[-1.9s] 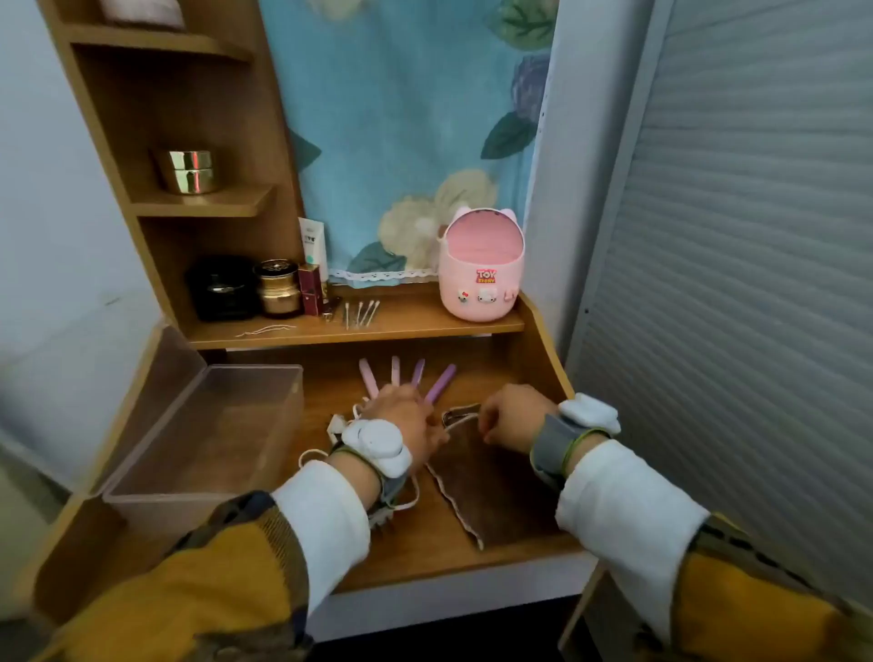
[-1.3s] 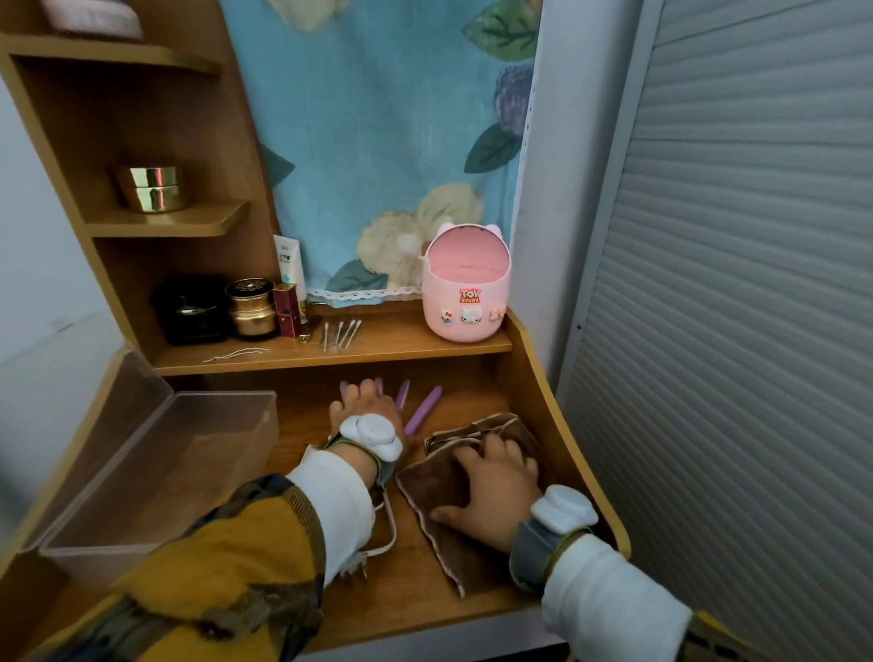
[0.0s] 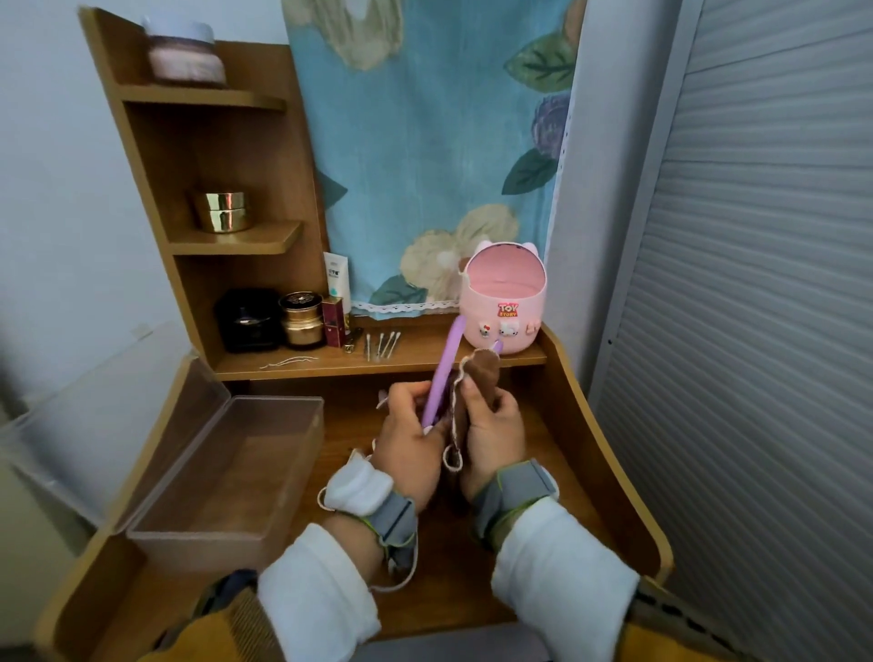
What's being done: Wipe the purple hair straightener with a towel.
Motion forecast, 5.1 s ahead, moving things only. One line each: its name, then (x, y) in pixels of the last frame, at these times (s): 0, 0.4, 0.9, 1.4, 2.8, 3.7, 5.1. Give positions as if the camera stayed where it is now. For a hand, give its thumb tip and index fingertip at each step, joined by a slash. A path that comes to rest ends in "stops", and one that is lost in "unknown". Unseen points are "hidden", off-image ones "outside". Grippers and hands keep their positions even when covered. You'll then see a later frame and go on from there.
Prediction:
purple hair straightener: (442, 382) (448, 385) (447, 379) (449, 387) (420, 370) (417, 369) (428, 362)
brown towel: (472, 396) (478, 387) (468, 419) (476, 417) (435, 429) (429, 434) (441, 435)
left hand: (453, 409)/(436, 384) (448, 418)/(437, 381) (439, 418)/(438, 378) (430, 424)/(434, 381) (420, 385)/(432, 374) (405, 382)/(415, 367) (412, 372)/(431, 394)
right hand: (462, 377)/(467, 384) (498, 344)/(495, 344) (461, 360)/(464, 373) (496, 357)/(490, 358) (418, 412)/(422, 383) (403, 430)/(418, 394) (427, 416)/(426, 404)

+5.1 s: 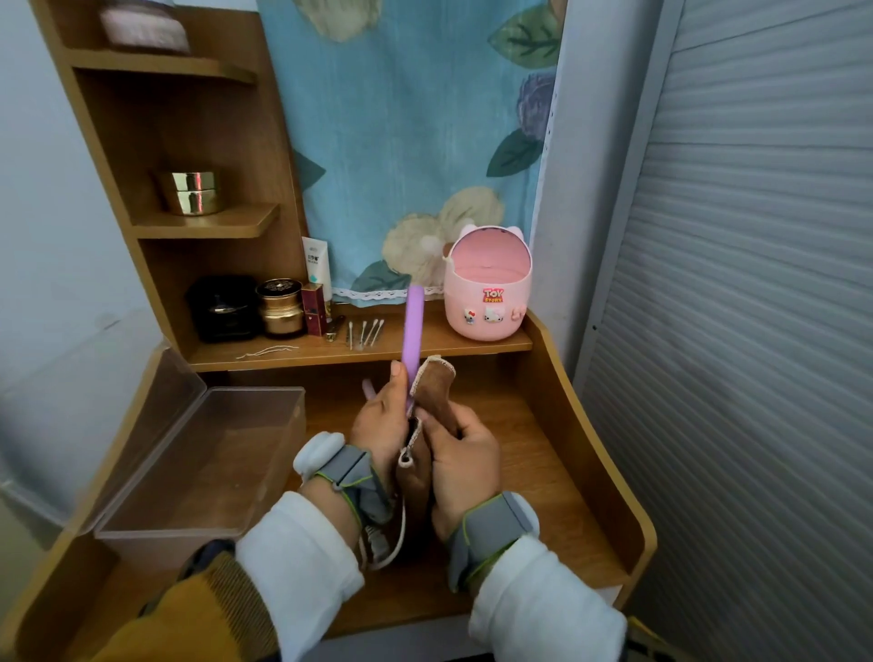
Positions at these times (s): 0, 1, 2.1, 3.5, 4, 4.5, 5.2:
purple hair straightener: (412, 349) (440, 362) (416, 345) (423, 345) (433, 350) (407, 360) (430, 374)
brown towel: (426, 423) (476, 378) (436, 396) (433, 416) (435, 429) (430, 439) (483, 404)
left hand: (396, 359)/(416, 382) (423, 398)/(427, 353) (406, 352)/(437, 368) (428, 356)/(445, 358) (425, 364)/(440, 373) (389, 354)/(423, 368) (413, 368)/(429, 397)
right hand: (411, 404)/(410, 391) (486, 315)/(480, 320) (433, 396)/(427, 396) (428, 402)/(428, 374) (440, 383)/(430, 365) (436, 410)/(422, 390) (485, 323)/(476, 313)

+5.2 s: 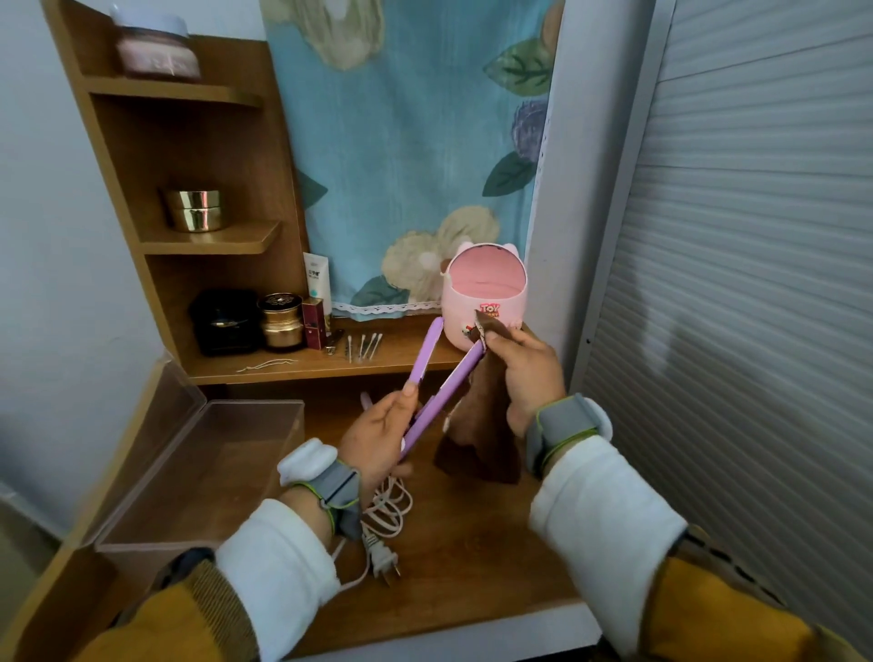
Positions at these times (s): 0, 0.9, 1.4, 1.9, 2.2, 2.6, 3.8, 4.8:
purple hair straightener: (428, 386) (406, 369) (439, 388) (429, 387) (421, 383) (414, 390) (435, 370) (424, 381)
brown towel: (480, 416) (428, 468) (489, 403) (434, 470) (427, 481) (462, 464) (441, 457) (443, 448)
left hand: (412, 381)/(427, 409) (390, 358)/(419, 378) (430, 382)/(437, 372) (427, 382)/(438, 377) (414, 377)/(428, 366) (410, 376)/(416, 368) (436, 377)/(439, 375) (409, 361)/(426, 384)
right hand: (482, 337)/(473, 328) (414, 436)/(410, 430) (506, 351)/(509, 330) (446, 412)/(424, 394) (427, 436)/(415, 427) (468, 396)/(455, 393) (442, 381)/(439, 362) (444, 380)/(446, 359)

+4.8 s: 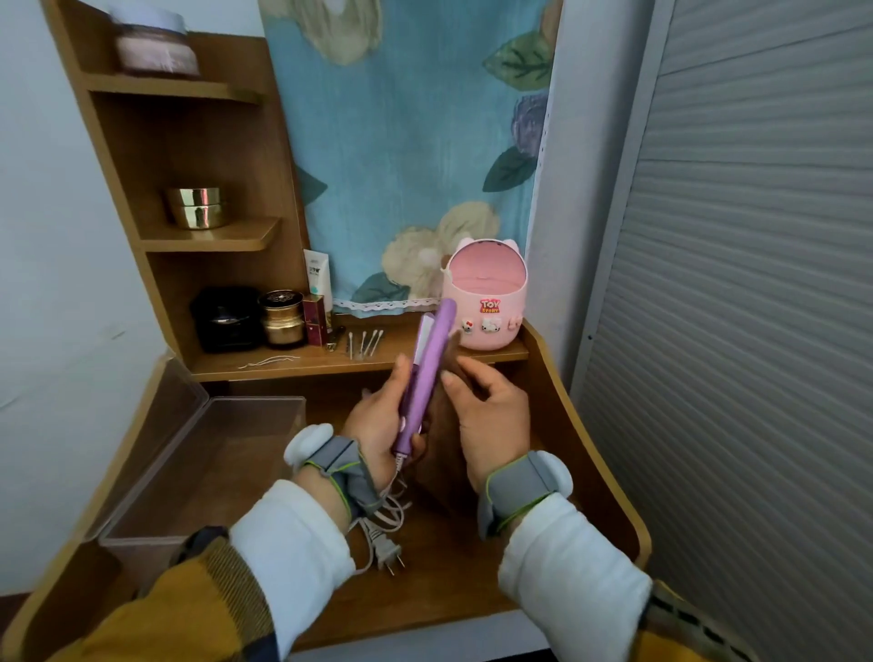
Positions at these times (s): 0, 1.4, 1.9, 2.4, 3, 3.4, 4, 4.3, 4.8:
purple hair straightener: (424, 377) (381, 358) (371, 323) (357, 329) (425, 389) (445, 406) (450, 402) (458, 397) (423, 327)
brown towel: (443, 444) (422, 505) (432, 476) (436, 460) (461, 420) (431, 365) (467, 421) (476, 419) (425, 378)
left hand: (409, 357)/(427, 380) (356, 343)/(402, 359) (371, 326)/(387, 318) (342, 318)/(375, 318) (412, 365)/(442, 374) (432, 383)/(469, 422) (440, 386)/(464, 427) (445, 382)/(457, 418) (424, 369)/(431, 350)
right hand: (444, 376)/(446, 355) (413, 426)/(398, 417) (410, 410)/(404, 395) (442, 418)/(438, 399) (448, 343)/(445, 323) (476, 311)/(460, 307) (466, 316)/(454, 309) (477, 316)/(458, 318) (423, 353)/(447, 320)

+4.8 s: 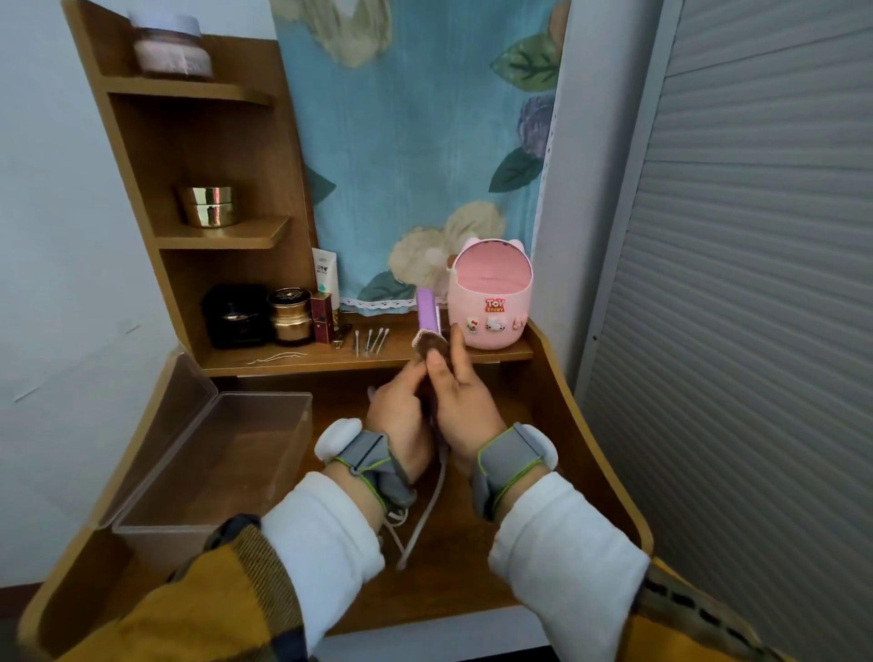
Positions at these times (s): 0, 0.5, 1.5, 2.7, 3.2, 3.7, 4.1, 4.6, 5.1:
purple hair straightener: (428, 325) (416, 366) (381, 354) (345, 326) (295, 300) (321, 303) (301, 296) (277, 288) (297, 364)
brown towel: (430, 375) (425, 451) (437, 463) (431, 430) (463, 424) (482, 386) (504, 324) (420, 446) (394, 436)
left hand: (429, 367)/(436, 347) (445, 329)/(447, 352) (358, 296)/(374, 322) (395, 319)/(390, 328) (345, 302)/(349, 310) (376, 328)/(368, 332) (352, 309)/(339, 317) (338, 290)/(328, 298) (370, 357)/(359, 364)
right hand: (429, 350)/(453, 318) (418, 390)/(413, 361) (429, 388)/(413, 393) (423, 364)/(411, 356) (464, 398)/(464, 399) (512, 319)/(493, 322) (556, 256)/(527, 256) (422, 352)/(419, 380) (408, 375)/(394, 382)

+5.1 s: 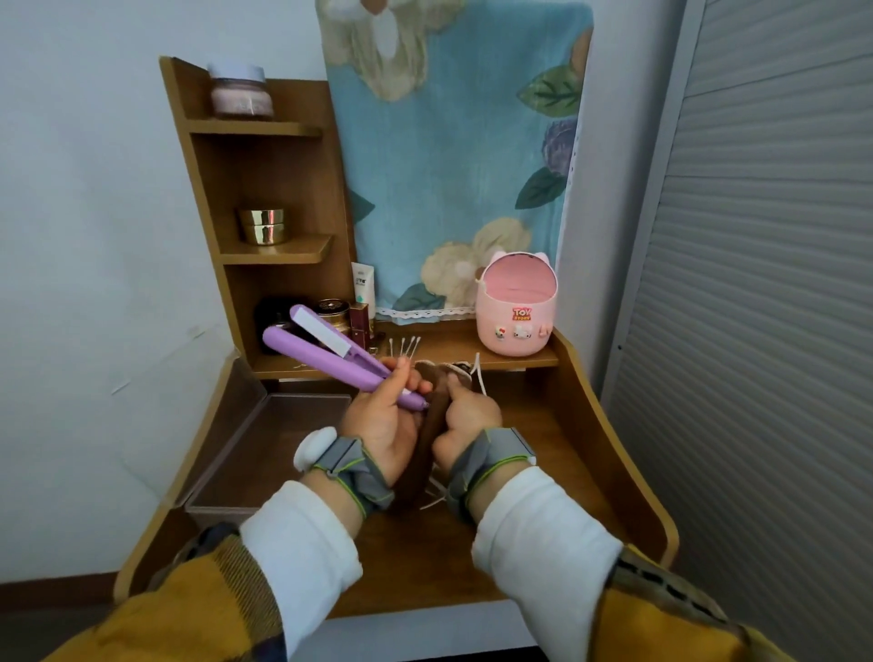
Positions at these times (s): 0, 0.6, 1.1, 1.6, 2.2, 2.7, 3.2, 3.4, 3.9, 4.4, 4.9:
purple hair straightener: (345, 364) (387, 338) (408, 345) (420, 345) (414, 334) (414, 360) (324, 339) (360, 353) (379, 344) (342, 332) (410, 350)
brown towel: (428, 434) (448, 394) (439, 401) (433, 427) (444, 412) (423, 442) (482, 390) (482, 391) (436, 414) (452, 417) (450, 403)
left hand: (408, 360)/(400, 365) (420, 381)/(421, 376) (431, 389)/(423, 388) (428, 386)/(418, 379) (434, 383)/(427, 381) (429, 412)/(423, 403) (359, 367)/(354, 376) (382, 388)/(378, 389) (416, 347)/(415, 378) (379, 335)/(382, 357) (430, 378)/(427, 385)
right hand: (441, 377)/(429, 384) (455, 343)/(451, 341) (453, 348)/(422, 350) (445, 359)/(420, 365) (443, 349)/(430, 347) (428, 385)/(419, 378) (511, 344)/(506, 362) (496, 341)/(492, 350) (431, 375)/(433, 366) (467, 362)/(466, 359) (443, 357)/(443, 350)

